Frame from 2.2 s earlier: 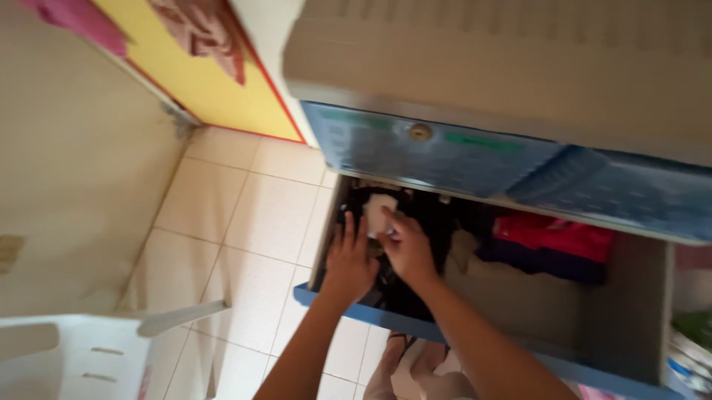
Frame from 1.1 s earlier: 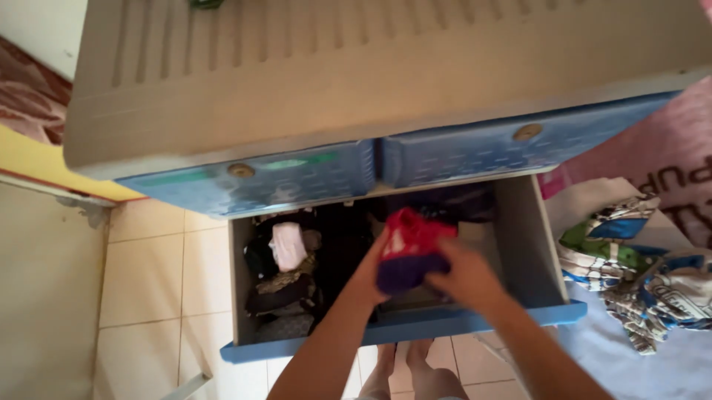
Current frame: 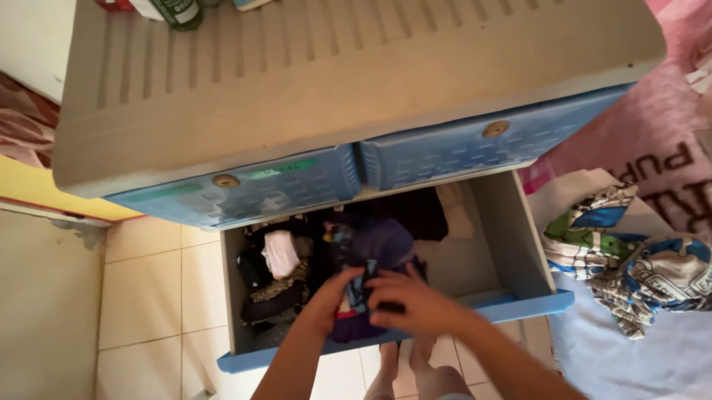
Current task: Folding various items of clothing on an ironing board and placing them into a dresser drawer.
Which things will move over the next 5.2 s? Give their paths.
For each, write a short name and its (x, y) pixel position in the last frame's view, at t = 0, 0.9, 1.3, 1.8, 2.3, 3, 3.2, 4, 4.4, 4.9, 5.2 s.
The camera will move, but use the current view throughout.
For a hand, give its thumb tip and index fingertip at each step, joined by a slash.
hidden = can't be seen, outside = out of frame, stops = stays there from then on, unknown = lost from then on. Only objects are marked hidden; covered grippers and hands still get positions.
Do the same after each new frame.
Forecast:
black shorts: (412, 213) (535, 254) outside outside outside outside outside outside outside outside outside
navy and blue patterned garment: (373, 253) (372, 277) (486, 310) outside outside outside stops
red and purple garment: (356, 319) (345, 340) (407, 364) (668, 341) (697, 301) outside stops
left hand: (361, 268)/(369, 270) (352, 284)/(352, 275) (451, 308)/(446, 281) outside outside/(690, 210) outside outside outside outside outside outside
right hand: (377, 317)/(375, 302) (581, 253)/(541, 230) outside outside outside outside outside outside outside outside outside

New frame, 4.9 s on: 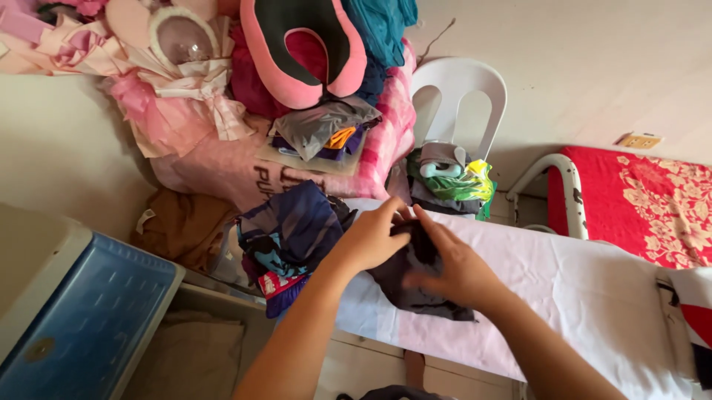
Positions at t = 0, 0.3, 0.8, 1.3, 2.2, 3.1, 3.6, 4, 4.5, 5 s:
black shorts: (414, 272) (441, 261) (472, 174) (441, 255) (426, 248) (447, 263) (447, 275) (429, 289) (441, 282) (466, 247)
left hand: (408, 237)/(405, 216) (390, 259)/(390, 238) (438, 144)/(427, 125) (399, 301)/(399, 301) (412, 296)/(386, 272) (378, 264)/(367, 261) (372, 270)/(364, 254) (362, 253)/(339, 240) (365, 241)/(366, 233) (367, 262)/(387, 252)
right hand: (409, 291)/(419, 205) (469, 229)/(463, 213) (541, 175)/(546, 155) (422, 341)/(414, 320) (470, 211)/(470, 204) (523, 295)/(519, 295) (547, 341)/(542, 331) (479, 245)/(485, 242) (503, 250)/(504, 244) (528, 317)/(524, 309)

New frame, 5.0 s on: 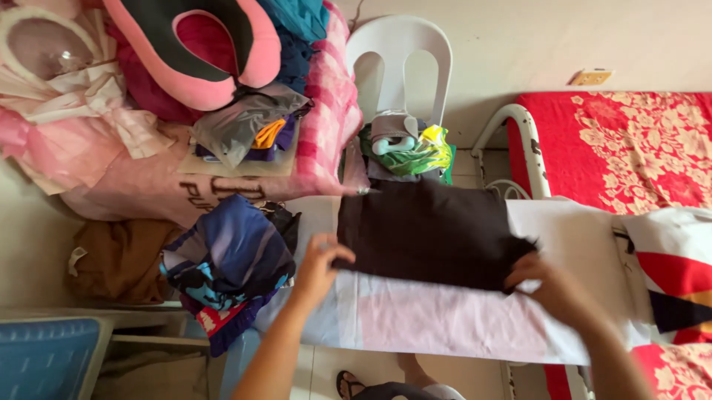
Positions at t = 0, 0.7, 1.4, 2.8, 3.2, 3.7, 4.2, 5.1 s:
black shorts: (432, 236) (423, 247) (417, 249) (416, 248) (419, 250) (416, 252) (415, 250) (417, 262)
left hand: (329, 273)/(348, 259) (338, 253)/(329, 254) (382, 268)/(377, 253) (408, 290)/(400, 257) (396, 278)/(392, 256) (354, 255)/(340, 240) (345, 226)/(334, 214) (334, 256)/(320, 247)
right hand: (507, 296)/(501, 289) (512, 260)/(516, 262) (482, 277)/(482, 265) (503, 191)/(493, 197) (478, 200)/(482, 183) (441, 203)/(440, 196) (431, 226)/(434, 200) (507, 262)/(516, 259)

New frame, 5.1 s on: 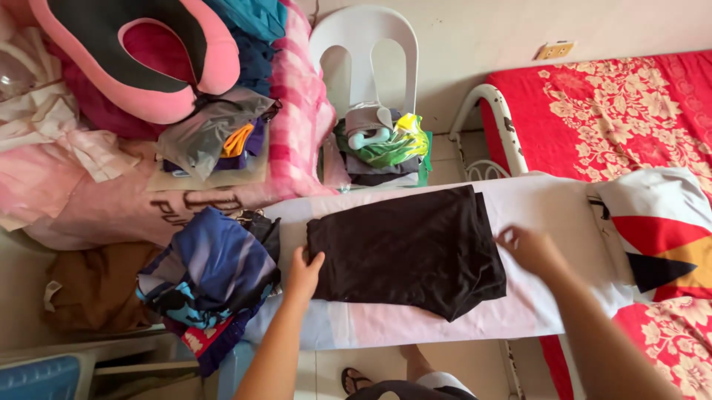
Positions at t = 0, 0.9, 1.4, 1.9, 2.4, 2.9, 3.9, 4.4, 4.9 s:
left hand: (323, 253)/(309, 245) (444, 315)/(442, 305) (447, 314)/(440, 304) (444, 313)/(439, 300) (443, 318)/(448, 305) (442, 317)/(452, 299) (439, 318)/(440, 312) (419, 297)/(413, 263) (364, 239)/(352, 215)
right hand: (494, 241)/(503, 238) (495, 274)/(499, 259) (486, 285)/(493, 279) (491, 269)/(496, 259) (500, 264)/(502, 247) (476, 258)/(485, 251) (493, 263)/(492, 246) (453, 197)/(469, 195) (462, 218)/(471, 208)

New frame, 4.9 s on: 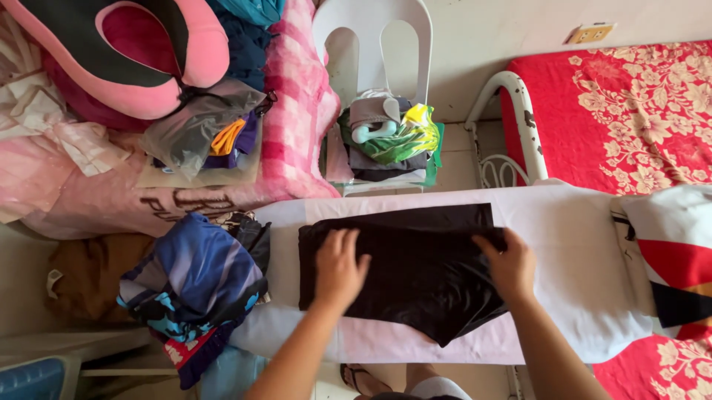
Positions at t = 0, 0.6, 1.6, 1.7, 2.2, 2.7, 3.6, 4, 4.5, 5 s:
left hand: (367, 257)/(354, 230) (351, 260)/(342, 234) (340, 286)/(329, 260) (340, 287)/(330, 260) (356, 289)/(339, 256) (413, 332)/(428, 307) (402, 336)/(407, 315) (410, 309)/(410, 302) (403, 349)/(415, 334) (321, 282)/(294, 274)
right hand: (476, 238)/(486, 228) (486, 209)/(501, 218) (492, 265)/(507, 242) (494, 269)/(509, 245) (498, 273)/(516, 267) (432, 238)/(431, 214) (435, 357)/(436, 331) (443, 339)/(448, 310) (508, 315)/(491, 309) (451, 330)/(445, 320)

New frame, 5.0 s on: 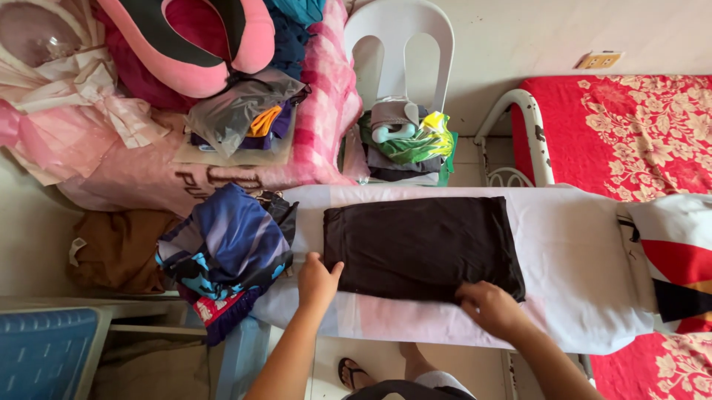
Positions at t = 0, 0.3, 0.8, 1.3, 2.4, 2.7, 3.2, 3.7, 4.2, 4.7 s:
black shorts: (423, 248) (421, 246) (420, 241) (469, 239) (459, 262) stops
beige garment: (154, 369) (154, 369) (154, 369) (154, 369) (154, 369) (154, 369) outside outside outside (342, 279)
left hand: (340, 261)/(314, 252) (336, 261)/(321, 256) (332, 262)/(325, 245) (487, 286)/(483, 250) (387, 285)/(375, 249) outside/(192, 399) outside outside outside/(221, 372) (340, 283)/(367, 264)
right hand: (462, 309)/(457, 300) (449, 268)/(460, 247) (449, 275)/(459, 240) (484, 222)/(479, 219) (424, 243)/(424, 213) (280, 326)/(251, 316) outside (193, 397)/(194, 385) (283, 307)/(274, 326) (361, 310)/(369, 267)

